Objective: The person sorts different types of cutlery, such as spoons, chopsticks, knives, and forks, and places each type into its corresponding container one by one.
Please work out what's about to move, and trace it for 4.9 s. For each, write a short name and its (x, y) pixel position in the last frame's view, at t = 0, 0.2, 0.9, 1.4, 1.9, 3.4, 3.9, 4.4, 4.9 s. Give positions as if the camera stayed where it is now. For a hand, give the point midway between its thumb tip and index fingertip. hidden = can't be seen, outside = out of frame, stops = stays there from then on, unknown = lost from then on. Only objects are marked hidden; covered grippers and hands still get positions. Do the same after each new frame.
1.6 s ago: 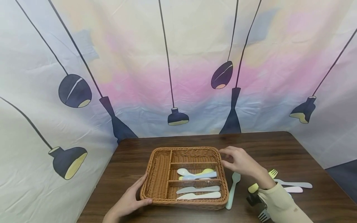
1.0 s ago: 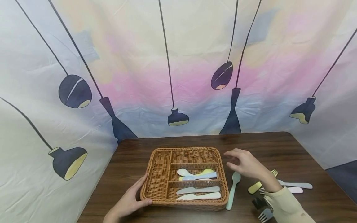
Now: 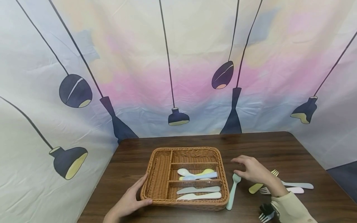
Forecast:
mint green plastic spoon: (233, 190) (233, 190) (233, 190) (233, 190) (233, 190) (236, 190) (238, 187) (241, 184) (245, 180)
right hand: (229, 167) (230, 168) (229, 173) (228, 175) (227, 176) (236, 186) (237, 182) (242, 179) (246, 176)

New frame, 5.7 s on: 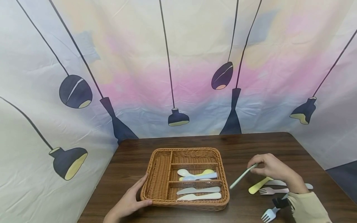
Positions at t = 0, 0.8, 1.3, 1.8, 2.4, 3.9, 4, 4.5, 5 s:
mint green plastic spoon: (244, 175) (234, 172) (222, 170) (213, 165) (206, 163) (196, 174) stops
right hand: (245, 171) (235, 168) (224, 165) (216, 161) (208, 159) (202, 158) (203, 158) (210, 155) (219, 155)

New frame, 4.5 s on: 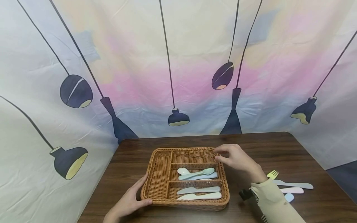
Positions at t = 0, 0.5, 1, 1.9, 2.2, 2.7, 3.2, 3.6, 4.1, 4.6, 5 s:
pale gray-green plastic knife: (290, 185) (290, 185) (290, 185) (290, 185) (290, 185) (290, 185) (290, 185) (290, 185) (290, 185) (290, 185) (277, 180)
right hand: (210, 155) (219, 155) (229, 156) (243, 159) (247, 160) (256, 162) (264, 167) (269, 171) (273, 176) (275, 180) (275, 182)

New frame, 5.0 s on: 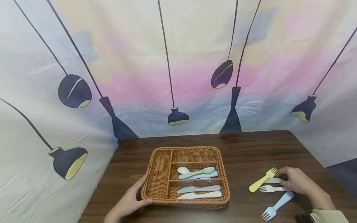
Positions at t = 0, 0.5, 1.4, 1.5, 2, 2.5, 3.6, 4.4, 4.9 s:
pale gray-green plastic knife: (279, 180) (279, 181) (279, 182) (278, 182) (277, 181) (273, 180) (255, 173) (235, 170) (216, 168)
right hand: (275, 181) (274, 182) (273, 183) (272, 183) (271, 183) (266, 181) (247, 174) (227, 170) (208, 169)

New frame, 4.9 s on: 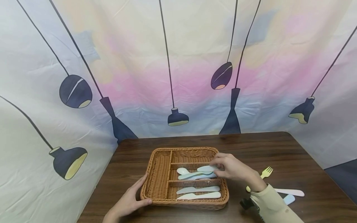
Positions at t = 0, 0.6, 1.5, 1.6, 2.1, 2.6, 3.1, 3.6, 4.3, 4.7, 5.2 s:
pale gray-green plastic knife: (215, 168) (197, 175) (193, 191) stops
right hand: (207, 169) (191, 176) (183, 180) (184, 179) (185, 179) (192, 174) (204, 168) (219, 165) (232, 166) (240, 168) (246, 172)

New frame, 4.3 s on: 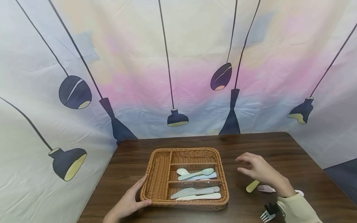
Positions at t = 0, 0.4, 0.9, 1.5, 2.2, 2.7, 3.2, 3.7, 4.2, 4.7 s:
yellow plastic fork: (256, 183) (256, 183) (256, 183) (258, 180) (260, 179) (257, 182) (255, 181) (255, 179) (252, 173) (241, 162)
right hand: (232, 167) (240, 168) (246, 173) (249, 177) (251, 184) (252, 185) (251, 183) (251, 182) (246, 176) (236, 164)

